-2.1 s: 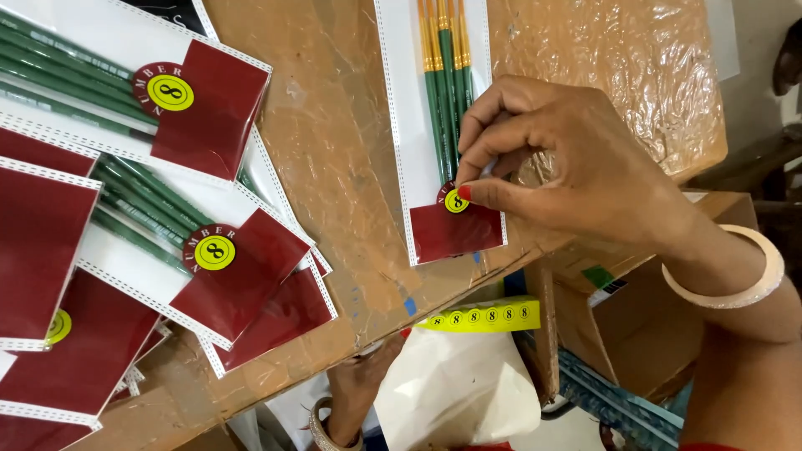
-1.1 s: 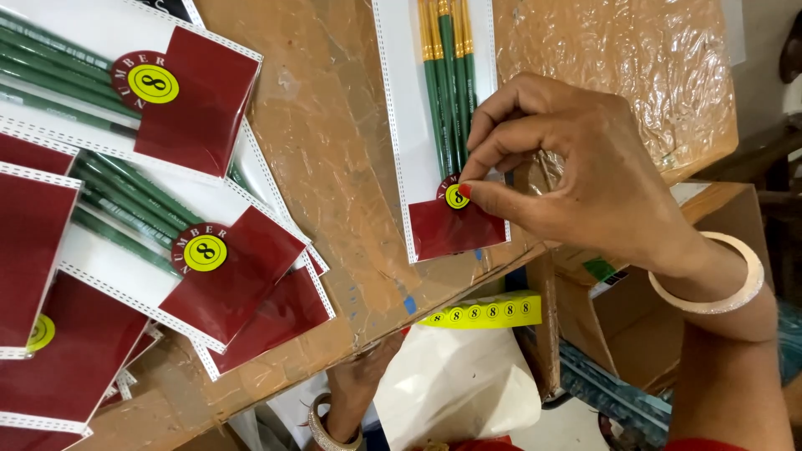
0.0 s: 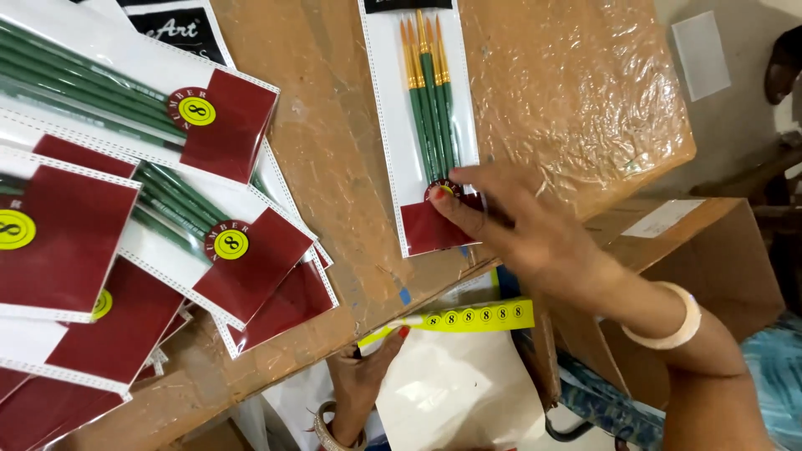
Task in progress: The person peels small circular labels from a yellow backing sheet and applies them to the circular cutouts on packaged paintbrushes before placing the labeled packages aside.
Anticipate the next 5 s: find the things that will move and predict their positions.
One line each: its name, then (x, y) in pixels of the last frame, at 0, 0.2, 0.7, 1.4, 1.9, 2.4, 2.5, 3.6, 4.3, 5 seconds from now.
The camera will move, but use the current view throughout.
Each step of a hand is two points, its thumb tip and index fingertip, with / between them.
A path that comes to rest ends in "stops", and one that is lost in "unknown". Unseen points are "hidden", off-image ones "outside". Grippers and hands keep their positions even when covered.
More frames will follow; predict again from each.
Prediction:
yellow label backing sheet: (451, 319) (442, 310) (441, 339) (434, 354) (429, 331) (424, 312) (423, 307) (439, 311) (442, 322) (421, 341)
packet of green paintbrushes: (426, 100) (426, 100) (433, 104) outside outside outside outside hidden hidden hidden
packet of green paintbrushes: hidden hidden hidden outside outside outside outside (438, 92) (406, 60) (406, 60)
packet of green paintbrushes: hidden hidden hidden hidden hidden outside outside (477, 97) (477, 69) (484, 64)
round yellow number 8 label: (444, 190) (441, 186) (434, 171) outside outside outside outside hidden hidden hidden
left hand: (402, 331)/(390, 313) (396, 327)/(389, 310) (397, 341)/(397, 330) (396, 359)/(394, 343) unknown
right hand: (482, 219)/(442, 188) (470, 223)/(429, 190) (410, 183)/(495, 35) unknown

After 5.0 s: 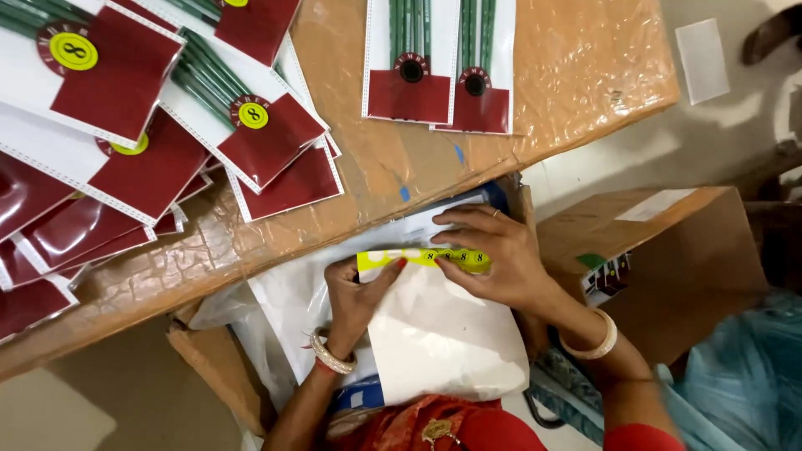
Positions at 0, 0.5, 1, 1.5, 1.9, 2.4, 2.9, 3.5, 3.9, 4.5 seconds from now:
yellow label backing sheet: (424, 258) (428, 251) (441, 245) (444, 246) (445, 246) (447, 248) (447, 248) (446, 247) (439, 243) (432, 253)
round yellow number 8 label: (429, 256) (439, 253) (414, 52) (422, 58) (424, 60) (420, 61) (416, 60) (418, 54) (408, 55) (408, 55)
right hand: (442, 261)/(437, 241) (444, 252)/(444, 244) (429, 48)/(427, 35) (433, 51)/(431, 40) (435, 51)/(435, 39) (431, 50)/(432, 39) (427, 49)/(426, 37) (428, 50)/(435, 27) (454, 58)/(420, 23) (467, 38)/outside

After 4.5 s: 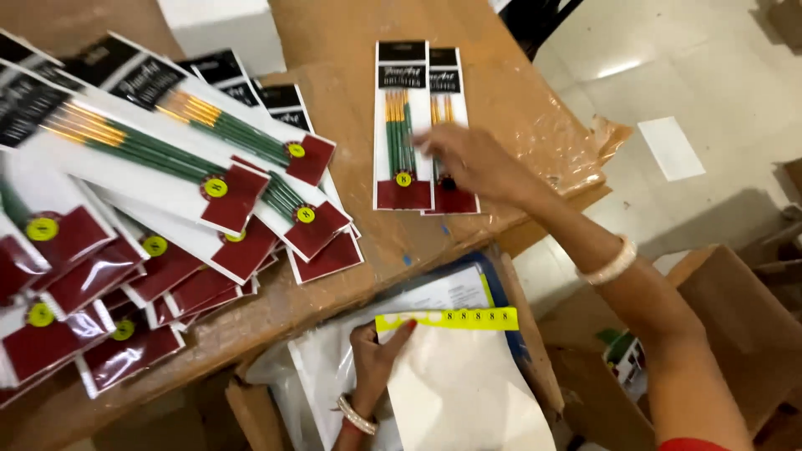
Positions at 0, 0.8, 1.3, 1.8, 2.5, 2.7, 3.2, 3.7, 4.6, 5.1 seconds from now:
yellow label backing sheet: (447, 319) (455, 340) (452, 337) (435, 324) (450, 336) (450, 323) (459, 325) (457, 314) (456, 323) (448, 329)
packet of green paintbrushes: (402, 125) (413, 144) outside outside outside outside hidden hidden hidden hidden
packet of green paintbrushes: (449, 125) (449, 125) (449, 125) (449, 125) (449, 125) (440, 141) (420, 175) stops
round yellow number 8 label: (402, 179) (414, 219) (158, 98) outside hidden hidden hidden hidden hidden hidden
round yellow number 8 label: hidden hidden hidden hidden (453, 333) (452, 321) (461, 323) (466, 311) (454, 324) (453, 292)
left hand: (411, 329)/(410, 323) (416, 341)/(417, 337) (416, 341)/(414, 331) (409, 336)/(408, 328) (414, 340)/(414, 336) (415, 328)/(415, 323) (423, 333)/(422, 328) (428, 331)/(415, 310) (446, 330)/(440, 325) (446, 334)/(439, 328)
right hand: (441, 162)/(407, 136) (405, 46)/(409, 30) outside outside (409, 65)/(418, 28) (413, 98)/(422, 60) (424, 195)/(421, 165) (483, 317)/(480, 299) (467, 327)/(458, 306) (457, 323)/(457, 317)

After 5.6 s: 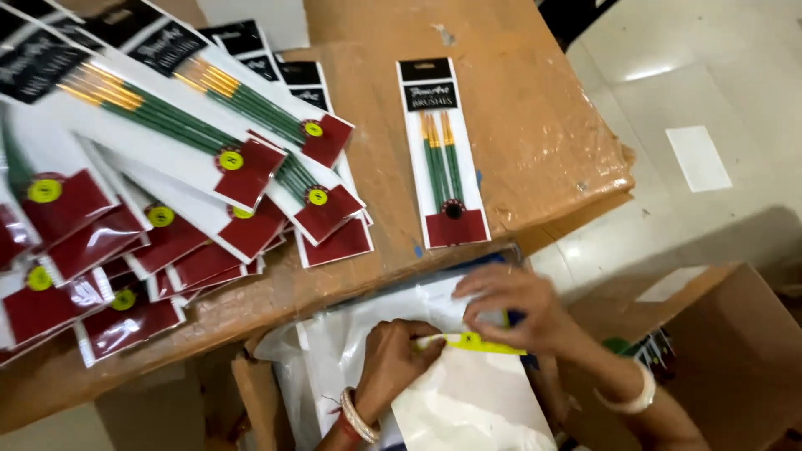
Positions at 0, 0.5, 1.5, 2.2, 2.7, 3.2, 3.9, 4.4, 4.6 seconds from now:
round yellow number 8 label: (458, 259) (460, 220) (449, 219) stops
right hand: (474, 323)/(474, 317) (468, 210)/(465, 207) (456, 210)/(453, 205) (459, 210)/(455, 205) (458, 210)/(457, 204) (457, 211)/(458, 205) (453, 210)/(457, 195) (458, 257)/(450, 212) (469, 257)/(451, 218)

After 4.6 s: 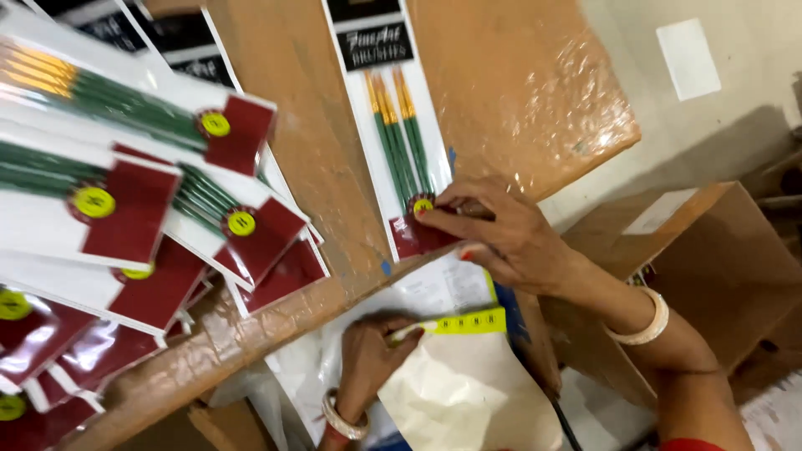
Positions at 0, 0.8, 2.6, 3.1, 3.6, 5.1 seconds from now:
yellow label backing sheet: (441, 324) (433, 357) hidden (424, 341) (429, 330) (425, 329)
packet of green paintbrushes: (393, 125) (411, 143) outside outside hidden hidden
packet of green paintbrushes: hidden outside outside (528, 44) (401, 128) (401, 128)
round yellow number 8 label: (422, 207) (425, 201) outside hidden hidden hidden
left hand: (421, 333)/(415, 324) (412, 361)/(410, 348) unknown
right hand: (452, 261)/(426, 216) (381, 168)/(442, 62) outside outside (436, 153)/(439, 138) (437, 324)/(435, 321)

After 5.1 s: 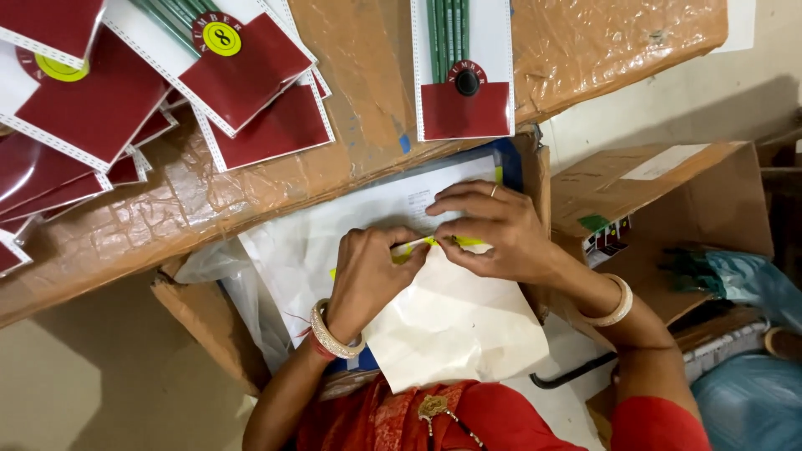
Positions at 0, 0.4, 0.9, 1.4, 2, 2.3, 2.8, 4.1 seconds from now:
yellow label backing sheet: (429, 242) (429, 235) (427, 235) (429, 233) (430, 234) (430, 233) (429, 232) (425, 265)
packet of green paintbrushes: (460, 25) (460, 25) (460, 25) (460, 25) (460, 25) (460, 25) (460, 25) outside
round yellow number 8 label: (432, 241) (474, 179) (463, 134) (456, 145) (451, 147) (451, 147) (446, 139) (444, 66)
left hand: (426, 246)/(419, 238) (420, 243)/(414, 234) (418, 241)/(414, 239) (419, 238)/(414, 236) (418, 239)/(414, 237) (419, 239)/(414, 236) (418, 239)/(415, 235) (414, 275)/(411, 263)
right hand: (444, 238)/(443, 234) (498, 160)/(492, 153) (488, 72)/(483, 67) (488, 75)/(485, 68) (490, 80)/(487, 67) (485, 78)/(488, 64) (475, 75)/(484, 60) (420, 12)/outside

